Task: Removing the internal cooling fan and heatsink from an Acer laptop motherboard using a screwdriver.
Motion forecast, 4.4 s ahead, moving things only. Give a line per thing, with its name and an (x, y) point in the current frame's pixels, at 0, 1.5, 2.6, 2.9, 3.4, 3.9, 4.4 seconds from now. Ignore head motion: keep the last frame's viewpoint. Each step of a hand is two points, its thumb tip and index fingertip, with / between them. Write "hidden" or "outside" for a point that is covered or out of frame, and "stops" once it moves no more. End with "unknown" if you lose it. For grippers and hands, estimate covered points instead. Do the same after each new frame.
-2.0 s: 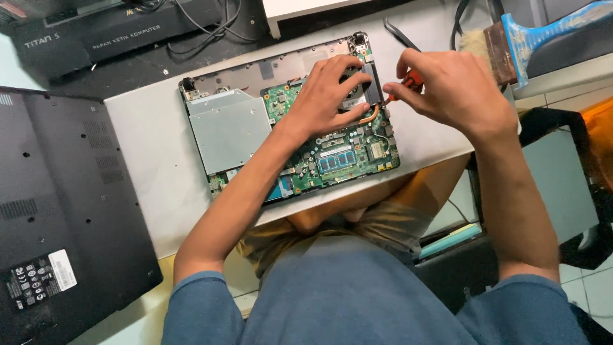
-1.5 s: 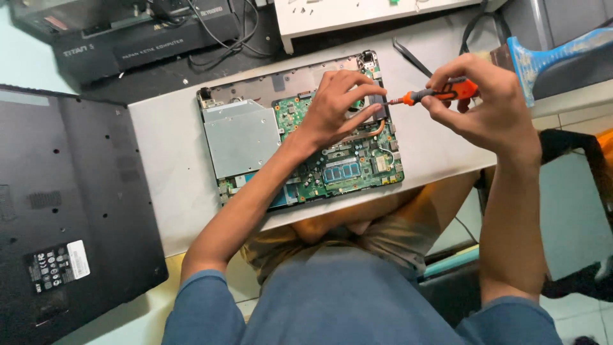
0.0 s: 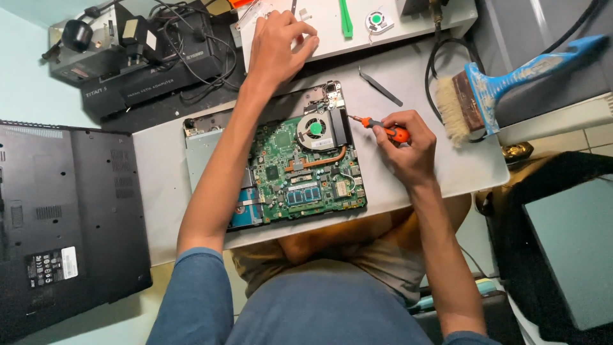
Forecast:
left hand: (316, 38)/(313, 40) (331, 151)/(320, 111) (307, 174)/(298, 155) (309, 173)/(298, 160) (304, 167)/(307, 161) (290, 173)/(300, 159) (289, 167)/(293, 166)
right hand: (378, 127)/(386, 125) (385, 120)/(396, 114) (382, 122)/(389, 116) (381, 123)/(389, 117) (382, 123)/(389, 117) (383, 123)/(388, 118) (389, 118)/(394, 118)

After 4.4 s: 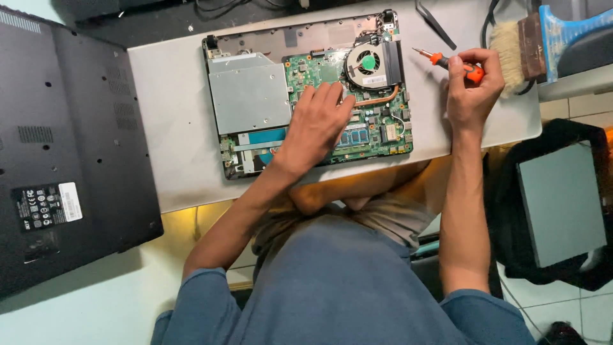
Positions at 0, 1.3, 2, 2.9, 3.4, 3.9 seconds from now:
orange and black screwdriver: (454, 65) (461, 65) (400, 98) (382, 107) (361, 101) (383, 89)
left hand: (335, 106)/(340, 106) (333, 104)/(330, 110) stops
right hand: (457, 57)/(460, 59) (465, 57)/(469, 60) (389, 88)/(403, 92) (368, 106)/(367, 92) (359, 99)/(367, 99) (368, 88)/(380, 78)

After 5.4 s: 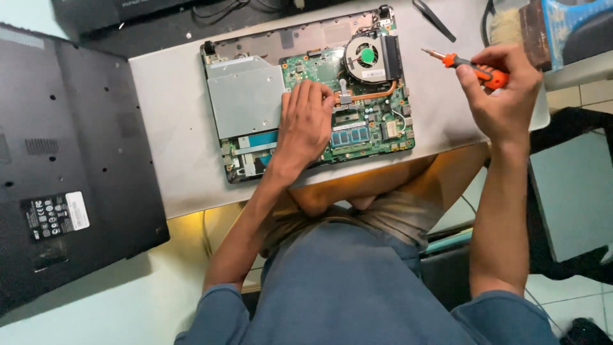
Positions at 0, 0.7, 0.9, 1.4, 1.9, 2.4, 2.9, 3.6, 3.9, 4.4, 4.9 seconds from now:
orange and black screwdriver: (471, 69) (453, 92) (452, 93) (453, 93) (452, 93) (439, 87) (427, 97) stops
black curved tweezers: (434, 21) (434, 21) (434, 21) (434, 21) (434, 21) (434, 21) (434, 21) (434, 99) (434, 132) stops
left hand: (327, 101)/(328, 105) (382, 97)/(376, 34) (379, 99)/(383, 31) (377, 104)/(391, 31) (384, 97)/(385, 43) (385, 99)/(385, 44) (377, 105)/(381, 48) (381, 97)/(382, 49) stops
right hand: (463, 67)/(479, 60) (452, 91)/(459, 86) (451, 92)/(458, 87) (452, 91)/(459, 87) (452, 92)/(459, 87) (429, 106)/(435, 102) (439, 79)/(442, 75) (431, 115)/(422, 128) (414, 126)/(423, 133) (411, 127)/(423, 133) (414, 122)/(415, 127)

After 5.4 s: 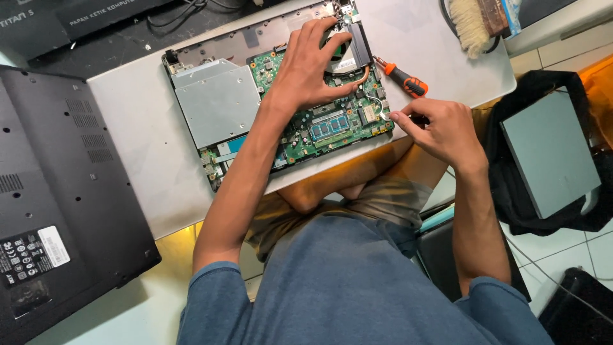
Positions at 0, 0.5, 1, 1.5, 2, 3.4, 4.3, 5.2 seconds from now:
cooling fan with copper heatsink: (348, 55) (347, 54) (346, 41) (309, 24) (306, 36) (317, 32) (318, 32) (307, 19)
black curved tweezers: (416, 119) (421, 112) (437, 93) (434, 91) (428, 87) (345, 91) (341, 95) (397, 49)
left hand: (353, 85)/(348, 36) (353, 85)/(347, 35) (363, 66)/(346, 32) (291, 10)/outside (294, 29)/(287, 3) (307, 27)/outside (310, 26)/outside (291, 11)/(289, 1)
right hand: (394, 116)/(404, 123) (402, 105)/(402, 114) (445, 86)/(430, 97) (446, 88)/(430, 98) (437, 87)/(431, 93) (329, 81)/(332, 83) (329, 83)/(335, 89) (392, 47)/(400, 51)

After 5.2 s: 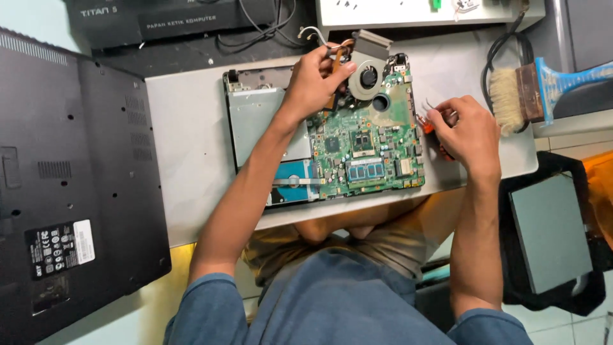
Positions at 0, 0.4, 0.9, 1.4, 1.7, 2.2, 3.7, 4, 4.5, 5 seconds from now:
cooling fan with copper heatsink: (365, 73) (365, 69) (379, 65) (382, 69) (381, 66) (384, 62) (379, 62) (378, 60) (376, 62) (382, 70)
left hand: (354, 64)/(352, 54) (356, 62)/(355, 54) (356, 61)/(373, 62) (369, 84)/(381, 71) (369, 80)/(366, 59) (367, 78)/(364, 63) (364, 76)/(368, 56) (362, 77)/(366, 54) (364, 77)/(366, 54) (358, 82)/(372, 62)
right hand: (432, 111)/(437, 115) (386, 28)/(392, 23) (404, 36)/(407, 33) (409, 39)/(416, 36) (403, 53)/(417, 46) (425, 62)/(411, 52) (395, 65)/(397, 65) (402, 51)/(406, 57) (393, 56)/(397, 60) (453, 92)/(411, 83)

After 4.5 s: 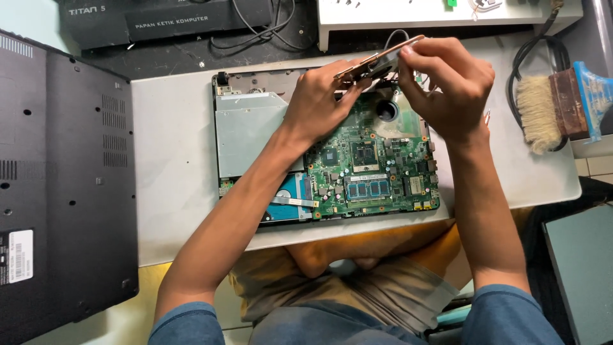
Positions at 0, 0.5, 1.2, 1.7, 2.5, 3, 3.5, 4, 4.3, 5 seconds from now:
cooling fan with copper heatsink: (380, 63) (389, 75) (395, 83) (409, 94) (404, 95) (402, 96) (411, 101) (406, 98) (407, 97) (401, 100)
left hand: (368, 83)/(370, 56) (361, 88)/(377, 64) (369, 87)/(377, 70) (382, 91)/(390, 79) (378, 98)/(390, 89) (378, 101)/(388, 96) (377, 98)/(392, 103) (376, 86)/(385, 96) (378, 90)/(386, 98) (373, 97)/(386, 97)
right hand: (400, 54)/(403, 58) (474, 97)/(422, 87) (419, 115)/(419, 60) (426, 108)/(444, 100) (415, 121)/(413, 119) (410, 126)/(402, 124) (409, 127)/(404, 121) (408, 125)/(404, 116) (406, 121)/(406, 115) (395, 127)/(400, 102)

